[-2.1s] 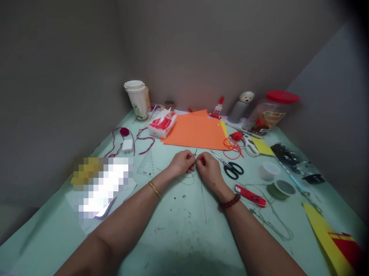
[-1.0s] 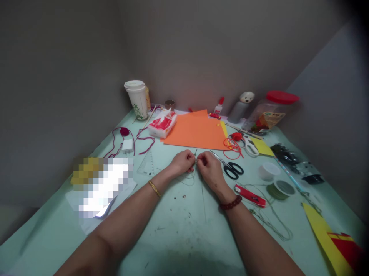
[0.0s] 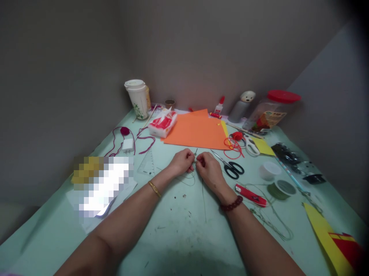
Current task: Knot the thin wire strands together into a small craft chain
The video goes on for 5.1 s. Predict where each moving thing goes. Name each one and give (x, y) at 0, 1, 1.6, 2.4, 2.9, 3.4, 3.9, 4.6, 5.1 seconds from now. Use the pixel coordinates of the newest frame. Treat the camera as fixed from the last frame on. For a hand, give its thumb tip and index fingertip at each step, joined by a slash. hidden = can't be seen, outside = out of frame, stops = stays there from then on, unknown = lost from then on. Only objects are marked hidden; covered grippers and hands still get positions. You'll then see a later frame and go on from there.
right hand: (200, 162)/(199, 162) (204, 163)/(201, 164) (195, 167)/(196, 172) (201, 162)/(199, 164) stops

